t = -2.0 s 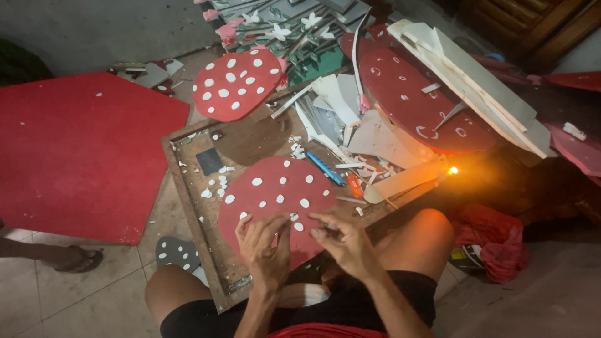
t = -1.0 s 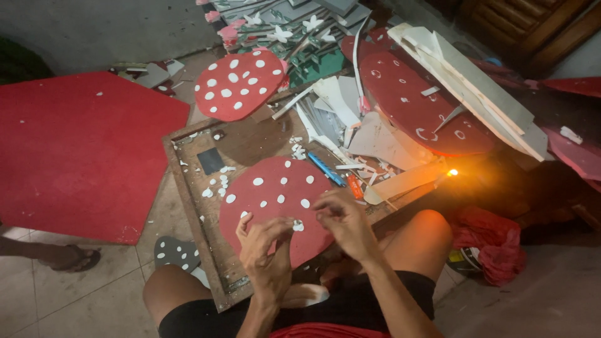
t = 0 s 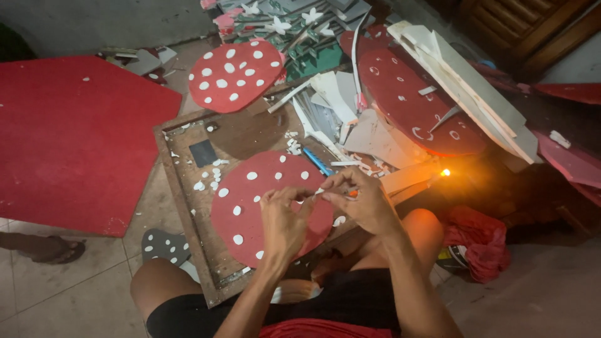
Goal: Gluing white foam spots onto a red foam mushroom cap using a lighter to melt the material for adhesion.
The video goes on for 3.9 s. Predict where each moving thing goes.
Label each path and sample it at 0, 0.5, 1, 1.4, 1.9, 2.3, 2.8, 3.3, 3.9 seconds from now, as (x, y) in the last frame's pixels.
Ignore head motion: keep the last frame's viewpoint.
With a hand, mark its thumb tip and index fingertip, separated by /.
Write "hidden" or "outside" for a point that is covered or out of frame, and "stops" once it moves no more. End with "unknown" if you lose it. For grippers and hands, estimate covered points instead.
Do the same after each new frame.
thin translucent glue stick: (338, 189) (363, 171) (338, 199) (334, 198) (337, 200) (367, 179) (468, 176) (457, 185) (454, 182)
white foam spot: (319, 192) (322, 202) (325, 209) (320, 214) stops
white foam spot: hidden hidden hidden hidden hidden hidden hidden (248, 177) (265, 190)
left hand: (317, 198)/(315, 196) (305, 237)/(312, 232) (158, 191)/(156, 190) (204, 211)/(193, 204) (208, 212)/(197, 203) (194, 183)/(191, 179) (197, 181)/(193, 179) (248, 182)/(244, 181) (265, 197)/(261, 195)
right hand: (325, 196)/(337, 187) (348, 178)/(370, 169) (325, 208)/(336, 197) (321, 212)/(332, 199) (324, 209)/(334, 196) (368, 186)/(371, 200) (461, 187)/(454, 189) (466, 188)/(464, 187) (467, 186)/(461, 192)

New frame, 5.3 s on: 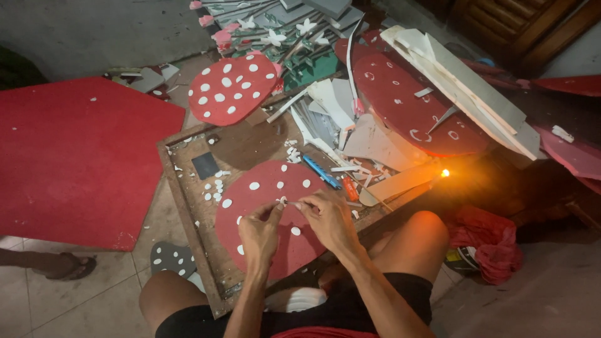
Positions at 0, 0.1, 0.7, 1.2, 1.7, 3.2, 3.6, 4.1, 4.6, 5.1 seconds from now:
thin translucent glue stick: (293, 204) (293, 204) (304, 207) (303, 203) (329, 223) (365, 171) (454, 168) (491, 170) (479, 172) (467, 186)
white foam spot: (283, 200) (283, 201) (277, 199) (289, 203) (319, 237) stops
left hand: (282, 209)/(280, 206) (283, 209)/(281, 206) (270, 206)/(272, 208) (276, 206)/(282, 209) (270, 229)/(273, 235) (223, 190)/(220, 186) (221, 181)/(212, 186) (197, 164)/(193, 163) (201, 185)/(202, 183) (204, 202)/(197, 203)
right hand: (300, 206)/(300, 205) (296, 204)/(297, 205) (299, 212)/(296, 205) (298, 202)/(295, 201) (326, 238)/(327, 237) (361, 182)/(355, 175) (433, 184)/(435, 188) (499, 180)/(486, 186) (490, 185)/(485, 189) (476, 194)/(479, 192)

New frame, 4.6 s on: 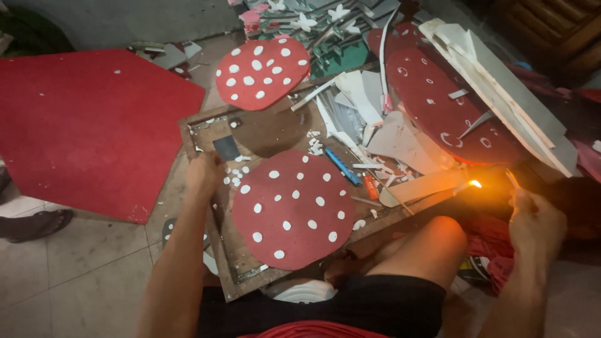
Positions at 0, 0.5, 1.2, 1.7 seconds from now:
thin translucent glue stick: (514, 181) (498, 194) (492, 192) (485, 185)
left hand: (219, 168)/(219, 166) (220, 185)/(213, 185) (235, 162)/(231, 156) (244, 171)/(242, 165)
right hand: (525, 196)/(518, 199) (507, 204)/(509, 202) (501, 196)/(509, 202) (493, 193)/(500, 196)

